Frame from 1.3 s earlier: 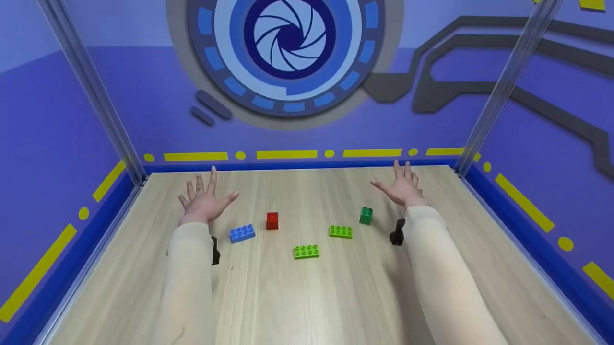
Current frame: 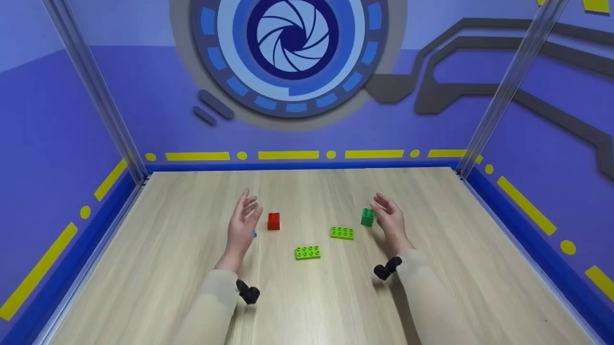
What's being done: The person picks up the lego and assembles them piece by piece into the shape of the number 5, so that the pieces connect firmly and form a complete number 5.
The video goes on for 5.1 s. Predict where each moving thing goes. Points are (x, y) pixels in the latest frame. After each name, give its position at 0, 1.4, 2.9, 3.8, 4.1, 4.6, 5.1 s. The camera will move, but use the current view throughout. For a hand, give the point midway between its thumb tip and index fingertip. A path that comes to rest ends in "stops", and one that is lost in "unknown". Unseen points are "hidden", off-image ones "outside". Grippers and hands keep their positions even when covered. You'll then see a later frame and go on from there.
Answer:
dark green square brick: (367, 217) (368, 216) (357, 215) (330, 230) (323, 234) (317, 243) (316, 245)
left hand: (258, 203) (304, 249) stops
right hand: (378, 201) (372, 215) (362, 216) (334, 232) (328, 236) (321, 244) (320, 247)

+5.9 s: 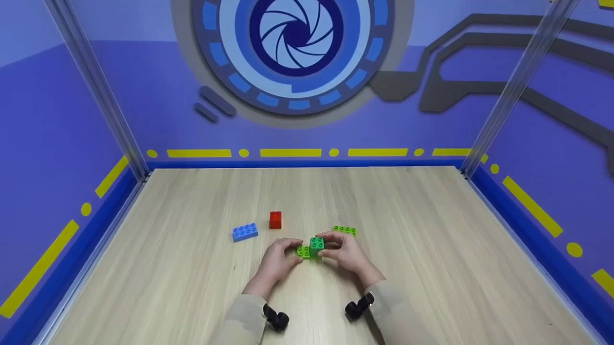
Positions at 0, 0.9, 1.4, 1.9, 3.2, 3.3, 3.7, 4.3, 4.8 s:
left hand: (306, 253) (305, 253) (305, 252) (306, 253) (306, 252) (306, 252) (304, 248) (291, 235) (265, 228)

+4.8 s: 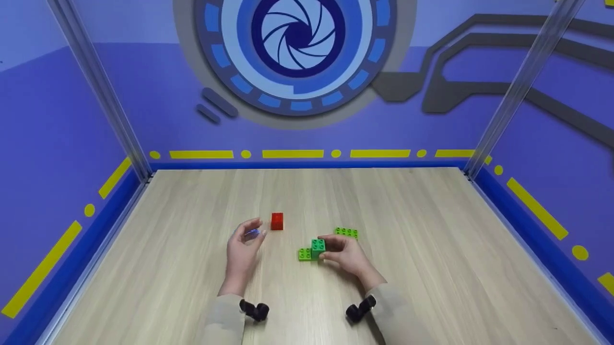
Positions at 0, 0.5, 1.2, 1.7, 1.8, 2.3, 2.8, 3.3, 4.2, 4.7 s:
blue rectangular brick: (251, 233) (251, 233) (248, 233) (249, 234) (249, 233) (246, 226) (250, 224) (260, 226) (297, 235) (308, 241)
left hand: (266, 229) (243, 227) (246, 235) (248, 239) (248, 239) (246, 233) (250, 231) (258, 231) (294, 237) (305, 243)

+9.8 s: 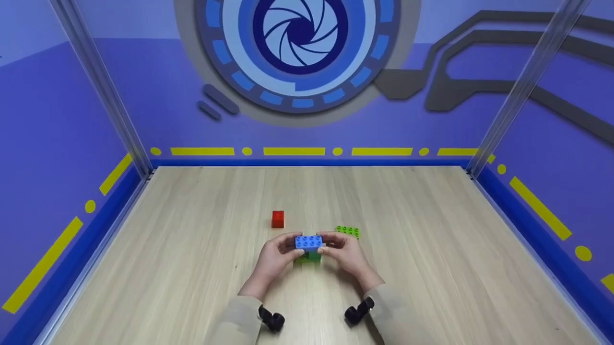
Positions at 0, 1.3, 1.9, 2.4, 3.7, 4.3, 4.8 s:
left hand: (307, 245) (299, 241) (290, 236) (277, 228) (280, 220) (283, 226) (284, 229)

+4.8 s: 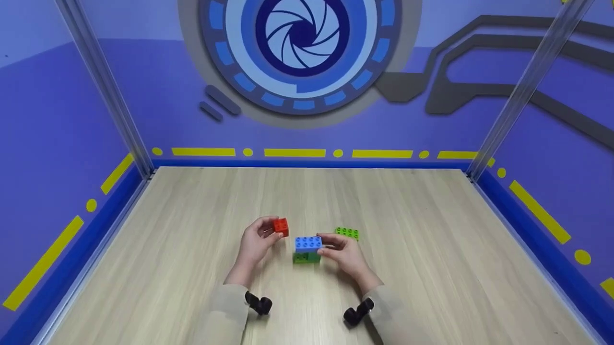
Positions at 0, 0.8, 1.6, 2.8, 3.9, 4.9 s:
red square brick: (281, 227) (292, 230) (300, 235) stops
left hand: (284, 229) (295, 232) (304, 236) stops

